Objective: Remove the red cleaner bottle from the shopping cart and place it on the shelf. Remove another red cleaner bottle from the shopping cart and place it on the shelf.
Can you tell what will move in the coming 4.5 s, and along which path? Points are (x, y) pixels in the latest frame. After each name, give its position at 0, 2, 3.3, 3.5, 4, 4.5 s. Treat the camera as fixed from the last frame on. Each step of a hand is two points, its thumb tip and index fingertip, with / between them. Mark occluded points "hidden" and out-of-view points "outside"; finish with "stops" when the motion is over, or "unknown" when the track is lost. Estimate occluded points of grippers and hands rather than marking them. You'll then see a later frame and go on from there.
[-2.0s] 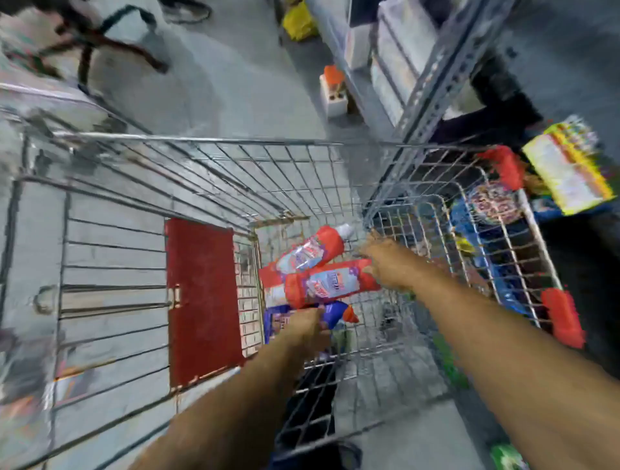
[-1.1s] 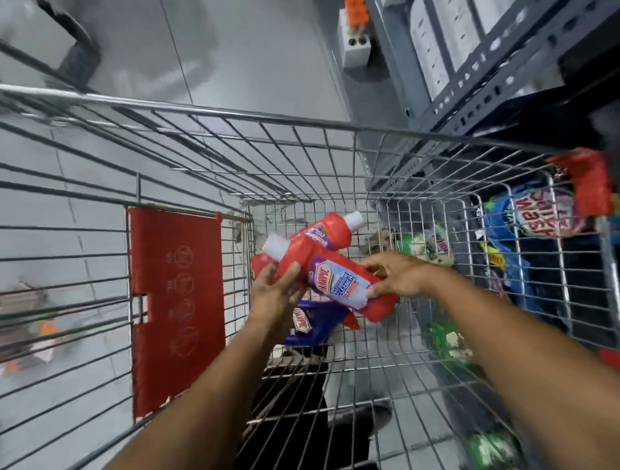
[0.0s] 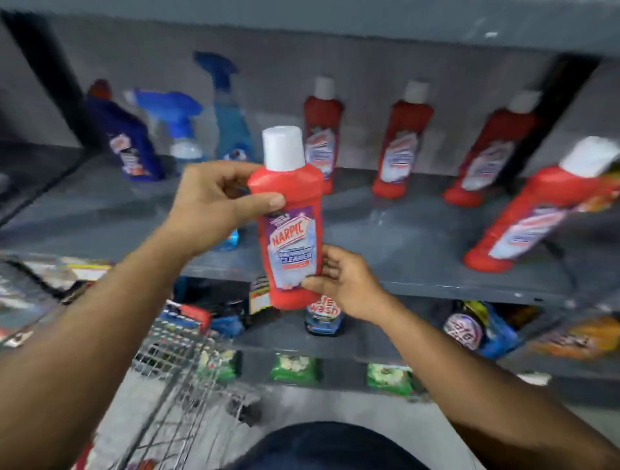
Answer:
red Harpic cleaner bottle: (290, 228) hidden hidden (418, 217) stops
red Harpic cleaner bottle: outside outside outside (39, 315) (316, 211) (344, 202)
left hand: (284, 206)/(282, 183) outside (16, 452)/(7, 428) (71, 381)/(52, 354) (315, 256)/(303, 232) (342, 246)/(328, 221)
right hand: (305, 287)/(304, 257) (70, 443)/(64, 430) outside (40, 301)/(22, 260) (327, 201)/(335, 162) (359, 181)/(368, 155)

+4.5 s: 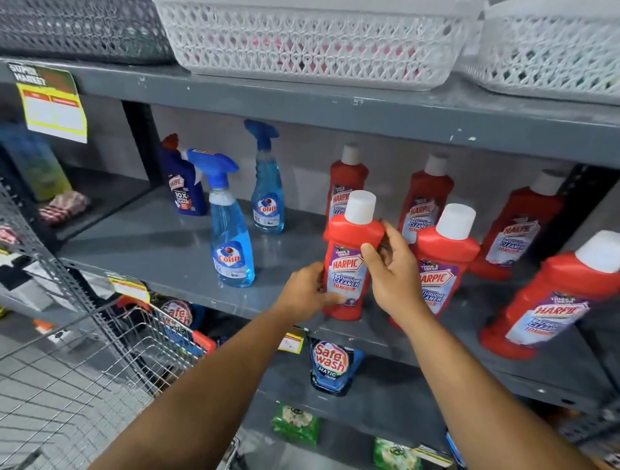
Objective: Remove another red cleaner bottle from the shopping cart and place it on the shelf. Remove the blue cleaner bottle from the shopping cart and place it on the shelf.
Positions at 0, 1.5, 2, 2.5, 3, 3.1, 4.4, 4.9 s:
red Harpic cleaner bottle: (350, 260) hidden hidden hidden hidden hidden (294, 291) (294, 291)
dark blue Harpic bottle with orange cap: hidden outside outside (40, 433) (64, 232) (81, 215) (131, 225) (116, 226)
left hand: (345, 302)/(335, 275) outside outside outside (72, 273)/(69, 264) (91, 252)/(89, 244) (110, 264)/(130, 241) (93, 267)/(96, 241)
right hand: (362, 243)/(375, 220) outside outside (75, 419)/(74, 405) (73, 229)/(83, 205) (91, 212)/(96, 187) (149, 262)/(153, 248) (142, 267)/(158, 241)

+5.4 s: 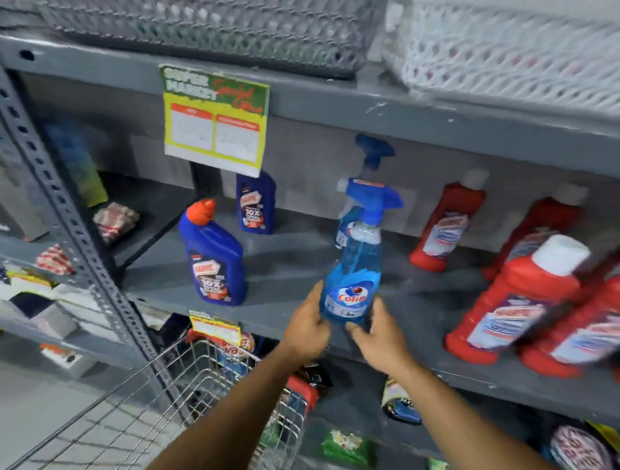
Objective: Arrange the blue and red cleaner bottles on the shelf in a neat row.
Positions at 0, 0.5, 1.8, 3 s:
red Harpic cleaner bottle: (512, 305) (512, 305) (480, 302) (516, 307)
left hand: (323, 323)/(340, 278) (315, 325)/(326, 283) (435, 359)/(449, 326) outside
right hand: (347, 325)/(360, 301) (349, 318)/(359, 300) (466, 358)/(473, 338) outside

